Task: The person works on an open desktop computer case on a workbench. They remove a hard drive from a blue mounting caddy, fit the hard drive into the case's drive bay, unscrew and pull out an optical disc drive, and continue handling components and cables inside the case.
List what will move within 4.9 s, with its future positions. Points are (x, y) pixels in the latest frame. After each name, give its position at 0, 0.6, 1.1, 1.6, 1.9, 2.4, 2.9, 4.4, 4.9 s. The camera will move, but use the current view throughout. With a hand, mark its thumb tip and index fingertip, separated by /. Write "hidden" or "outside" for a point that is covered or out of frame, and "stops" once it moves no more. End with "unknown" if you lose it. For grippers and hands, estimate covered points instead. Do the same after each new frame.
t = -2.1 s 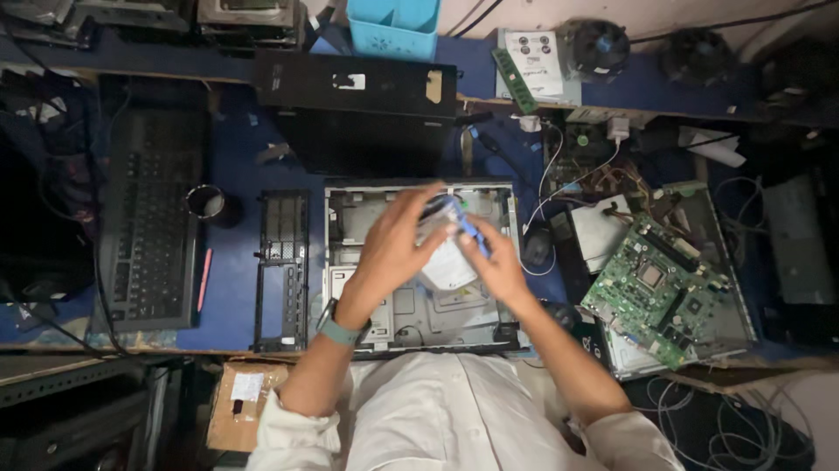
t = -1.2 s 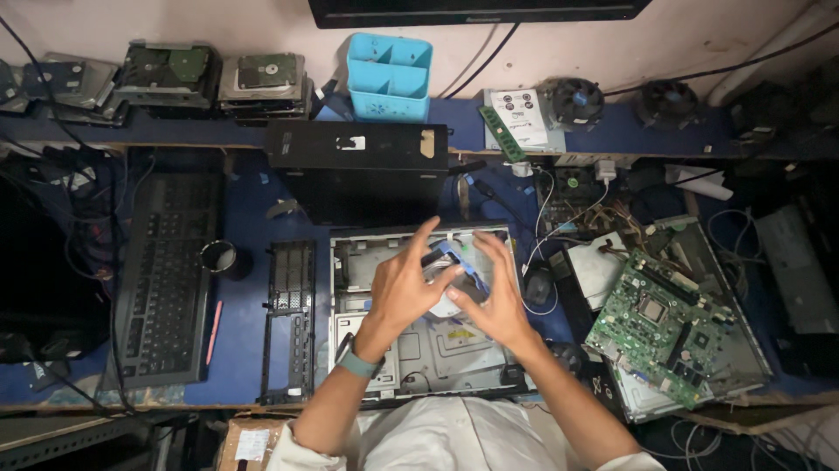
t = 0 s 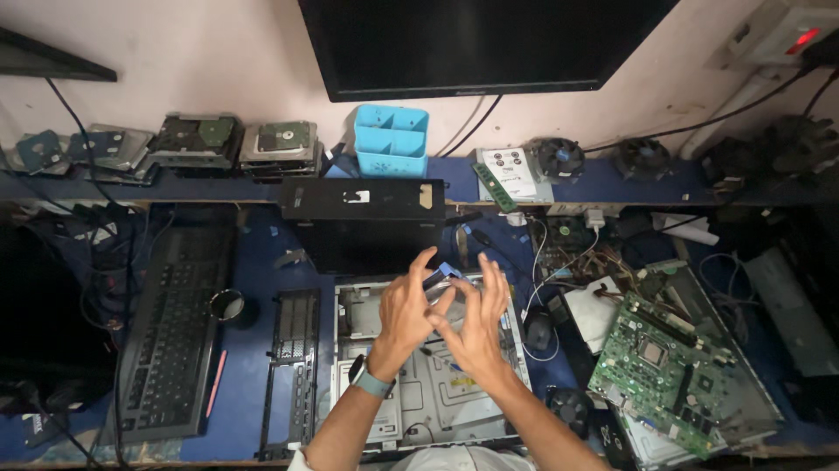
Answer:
hard drive in blue caddy: (443, 294) (444, 295) (442, 290) (451, 303) (454, 315) (448, 314) (450, 308) (458, 314) (461, 297)
left hand: (454, 288)/(429, 247) (458, 288)/(430, 248) (451, 286)/(425, 250) (441, 306)/(417, 260) (462, 307)/(454, 281) (438, 293)/(434, 281) (446, 298)/(437, 281) (470, 324)/(459, 283) (485, 311)/(458, 277)
right hand: (429, 316)/(458, 280) (435, 313)/(460, 280) (439, 321)/(458, 280) (463, 313)/(469, 298) (460, 324)/(466, 308) (456, 311)/(482, 287) (460, 314)/(474, 304) (464, 326)/(476, 301) (471, 320)/(500, 282)

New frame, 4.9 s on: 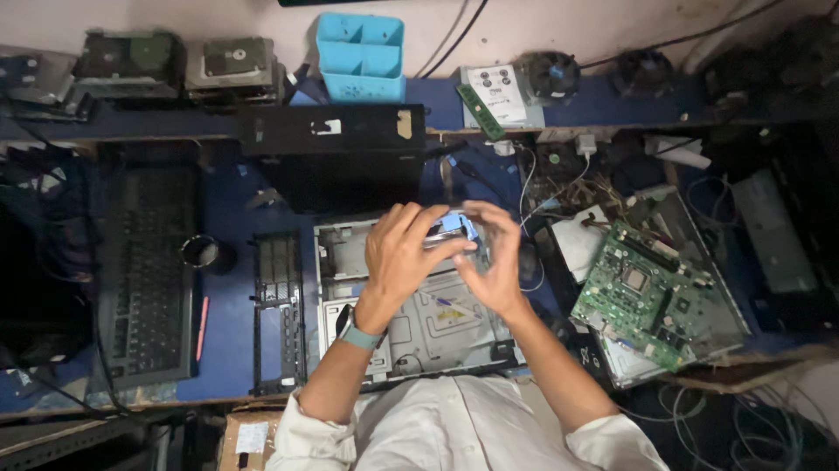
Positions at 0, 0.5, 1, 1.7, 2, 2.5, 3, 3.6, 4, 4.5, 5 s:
hard drive in blue caddy: (446, 233) (448, 232) (446, 231) (422, 225) (410, 221) (425, 232) (421, 227) (428, 253) (445, 253) (442, 252) (437, 224)
left hand: (471, 246)/(442, 212) (467, 246)/(441, 212) (455, 239)/(434, 209) (424, 243)/(388, 202) (352, 224)/(411, 188) (386, 226)/(431, 205) (373, 217)/(417, 206) (399, 264)/(405, 237) (412, 276)/(426, 263) (409, 262)/(408, 245) (406, 242)/(401, 223)
right hand: (457, 256)/(486, 215) (456, 258)/(482, 223) (447, 270)/(480, 208) (432, 262)/(443, 230) (410, 319)/(410, 249) (385, 293)/(424, 204) (457, 230)/(455, 210) (457, 258)/(456, 217) (481, 249)/(503, 220) (481, 245)/(492, 207) (474, 239)/(479, 215)

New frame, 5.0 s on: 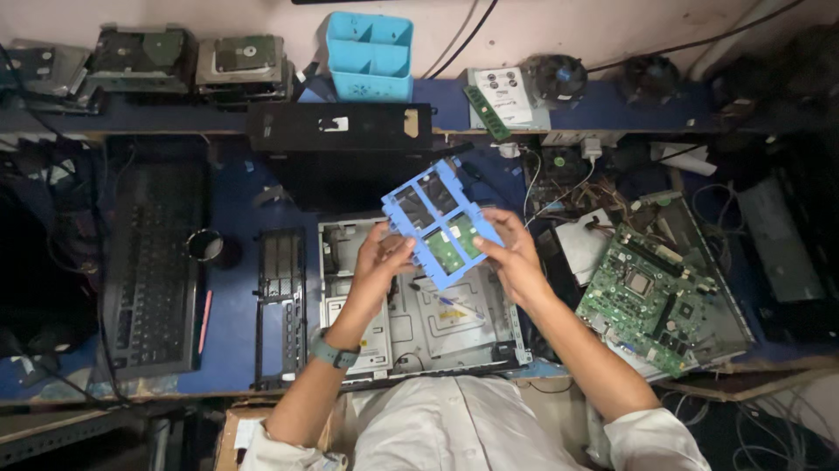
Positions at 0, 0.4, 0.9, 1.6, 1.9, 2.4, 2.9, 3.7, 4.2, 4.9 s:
hard drive in blue caddy: (440, 224) (427, 235) (433, 236) (440, 223) (463, 250) (440, 236) (439, 230) (422, 231) (429, 295) (420, 274)
left hand: (409, 241)/(404, 222) (379, 222)/(417, 219) (393, 255)/(400, 216) (426, 256)/(407, 226) (443, 275)/(432, 235) (430, 266)/(413, 236) (424, 261)/(405, 232) (405, 266)/(391, 228) (420, 296)/(415, 281) (421, 325)/(393, 242)
right hand: (476, 240)/(482, 216) (457, 278)/(453, 272) (473, 229)/(475, 204) (486, 223)/(481, 216) (495, 218)/(487, 210) (445, 255)/(433, 226) (443, 258)/(437, 230) (484, 242)/(482, 221) (450, 292)/(443, 285) (456, 280)/(431, 277)

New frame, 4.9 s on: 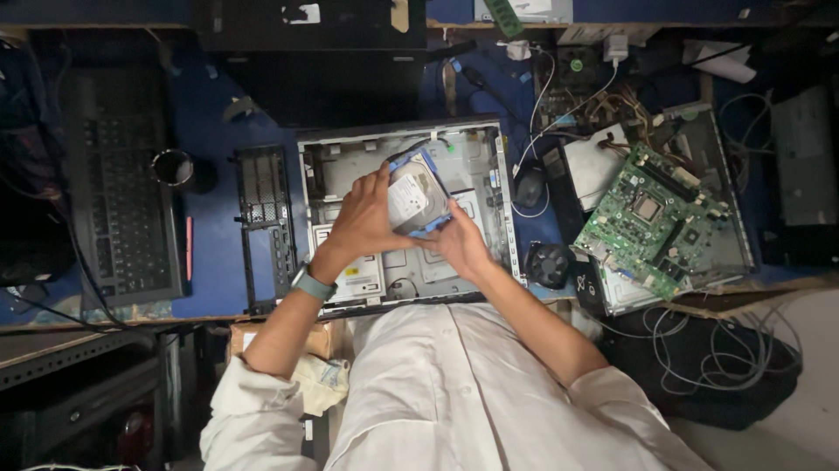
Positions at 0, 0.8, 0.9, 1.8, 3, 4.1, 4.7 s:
hard drive in blue caddy: (414, 195) (362, 166) (354, 166) (358, 175) (359, 174) (357, 176) (425, 169)
left hand: (416, 248)/(384, 160) (337, 168)/(322, 136) (327, 165)/(315, 134) (344, 185)/(329, 164) (345, 204)/(346, 198) (356, 209)/(357, 197) (340, 173)/(329, 152)
right hand: (452, 202)/(426, 198) (385, 163)/(382, 166) (371, 165)/(376, 162) (376, 169)/(374, 171) (374, 165)/(373, 164) (373, 167)/(375, 160) (445, 167)/(441, 164)

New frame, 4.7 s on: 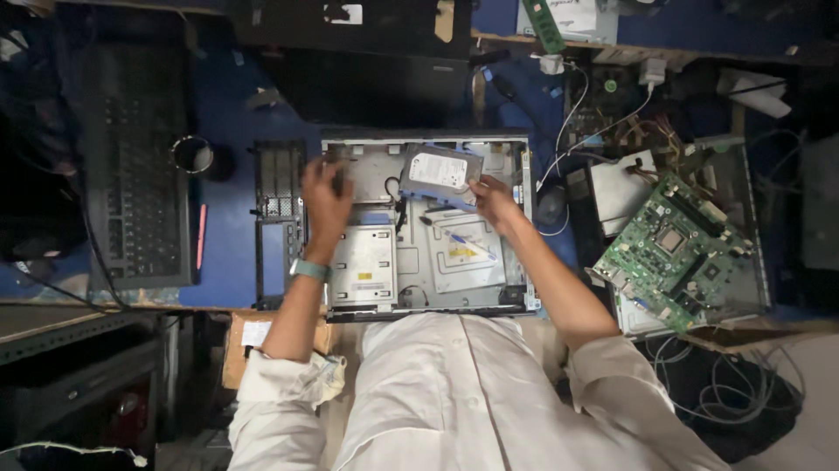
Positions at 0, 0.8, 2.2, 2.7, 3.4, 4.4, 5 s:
hard drive in blue caddy: (442, 173) (409, 179) (378, 173) stops
left hand: (357, 170)/(348, 148) (361, 178)/(338, 155) (353, 182)/(340, 162) (362, 190)/(344, 175) (365, 197)/(359, 185) (379, 208)/(380, 123) (386, 207)/(387, 122)
right hand: (462, 172)/(458, 169) (433, 164)/(425, 167) (375, 199)/(410, 146) (369, 196)/(409, 155) (398, 163)/(396, 158) (403, 201)/(395, 196) (400, 204)/(390, 195)

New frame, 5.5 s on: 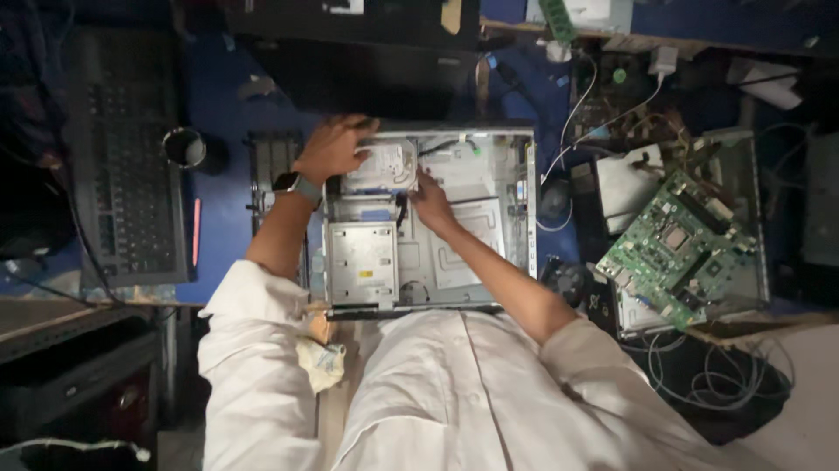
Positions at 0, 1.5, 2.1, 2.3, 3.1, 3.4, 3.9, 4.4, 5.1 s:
left hand: (386, 156)/(397, 106) (372, 198)/(375, 189) (365, 184)/(357, 158) (365, 192)/(361, 160) (350, 192)/(346, 150) (363, 189)/(344, 144) (353, 185)/(352, 160) (366, 176)/(346, 152) (367, 172)/(340, 151)
right hand: (399, 173)/(408, 143) (400, 180)/(406, 157) (379, 185)/(377, 182) (378, 191)/(379, 190) (368, 163)/(366, 167) (361, 161)/(363, 159) (374, 191)/(368, 183) (392, 197)/(383, 187) (379, 191)/(371, 185)

